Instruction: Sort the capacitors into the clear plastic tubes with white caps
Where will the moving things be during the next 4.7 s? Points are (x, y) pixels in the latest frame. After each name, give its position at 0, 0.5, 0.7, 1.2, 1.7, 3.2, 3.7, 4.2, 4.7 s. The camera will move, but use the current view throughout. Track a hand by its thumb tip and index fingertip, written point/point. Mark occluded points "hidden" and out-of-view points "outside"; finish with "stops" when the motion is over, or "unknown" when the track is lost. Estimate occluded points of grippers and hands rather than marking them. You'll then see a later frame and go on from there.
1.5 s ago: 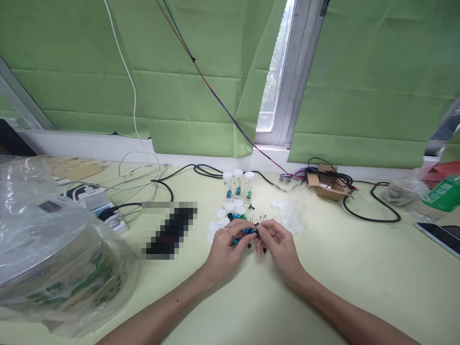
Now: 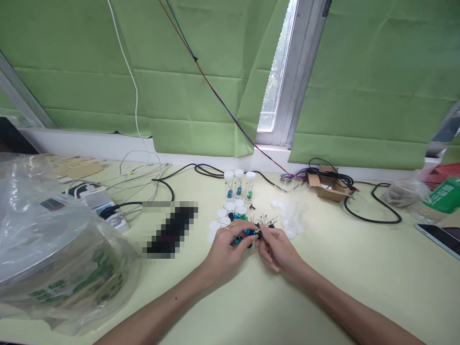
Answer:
left hand: (253, 235)/(260, 232) (254, 233)/(256, 229) (254, 229)/(254, 227) (253, 225)/(253, 227) (254, 229)/(254, 229) (254, 231)/(255, 230) (256, 232)/(256, 230) (250, 225)/(254, 225) (248, 223)/(255, 228)
right hand: (261, 221)/(258, 247) (262, 220)/(255, 248) (261, 221)/(255, 245) (257, 234)/(255, 229) (257, 233)/(256, 240) (257, 231)/(258, 245) (260, 229)/(260, 248) (257, 234)/(256, 231) (260, 230)/(257, 231)

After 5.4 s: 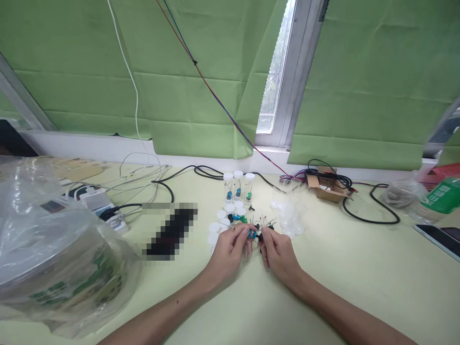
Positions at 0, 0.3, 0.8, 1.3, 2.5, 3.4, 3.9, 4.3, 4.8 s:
left hand: (250, 229)/(258, 232) (248, 226)/(255, 228) (245, 222)/(250, 228) (246, 224)/(248, 228) (246, 227)/(245, 234) (246, 229)/(244, 239) (244, 225)/(241, 235) stops
right hand: (263, 228)/(264, 249) (259, 232)/(256, 237) (255, 235)/(256, 233) (258, 232)/(257, 243) (260, 231)/(258, 243) (259, 234)/(261, 256) (255, 237)/(253, 251) (254, 240)/(253, 239) (257, 236)/(259, 257)

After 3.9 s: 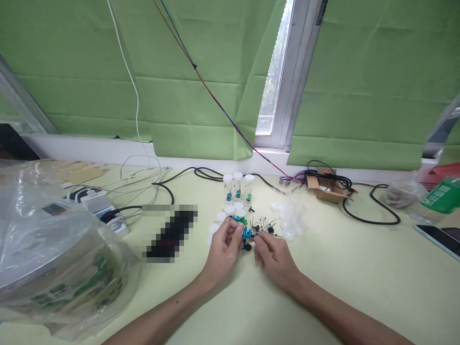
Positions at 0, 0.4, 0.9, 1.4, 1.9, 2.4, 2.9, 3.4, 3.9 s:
left hand: (243, 226)/(241, 236) (243, 225)/(240, 234) (245, 228)/(241, 238) (245, 225)/(242, 234) (247, 229)/(244, 238) (241, 229)/(247, 235) (235, 220)/(249, 231) stops
right hand: (255, 238)/(253, 252) (254, 241)/(253, 240) (256, 237)/(259, 258) (253, 242)/(254, 234) (258, 236)/(260, 255) (260, 234)/(260, 257) (258, 235)/(263, 258) (252, 241)/(253, 235) (254, 239)/(253, 246)

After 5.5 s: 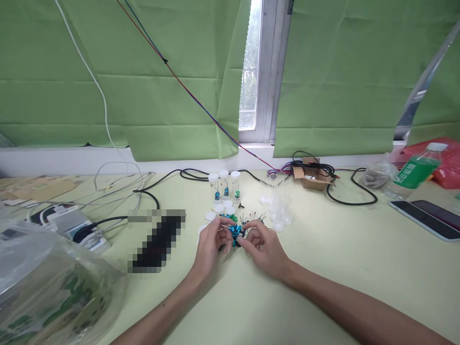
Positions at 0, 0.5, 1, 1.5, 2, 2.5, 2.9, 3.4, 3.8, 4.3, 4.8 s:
right hand: (241, 240)/(243, 232) (243, 232)/(248, 248) (245, 230)/(243, 233) (243, 234)/(246, 244) (243, 233)/(243, 241) (241, 236)/(243, 242) (241, 237)/(246, 245) (242, 236)/(247, 247) (243, 234)/(252, 250) (242, 234)/(242, 234) (243, 235)/(243, 237)

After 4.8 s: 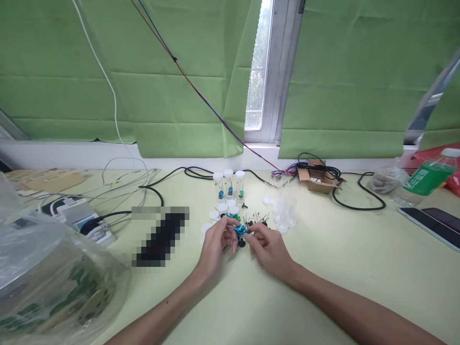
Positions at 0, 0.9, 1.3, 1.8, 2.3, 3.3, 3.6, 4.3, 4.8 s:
right hand: (247, 235)/(246, 237) (246, 238)/(246, 234) (248, 233)/(250, 247) (246, 237)/(246, 231) (250, 231)/(254, 250) (249, 232)/(252, 252) (247, 233)/(246, 236) (249, 232)/(252, 251) (245, 239)/(245, 233)

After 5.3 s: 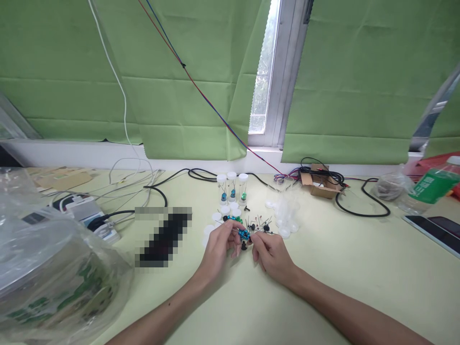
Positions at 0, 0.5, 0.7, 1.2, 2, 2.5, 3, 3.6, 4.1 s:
right hand: (252, 235)/(257, 257) (249, 241)/(249, 236) (250, 238)/(250, 243) (251, 236)/(250, 242) (253, 234)/(256, 256) (249, 241)/(250, 236) (252, 235)/(254, 252) (249, 240)/(249, 235) (251, 236)/(254, 251)

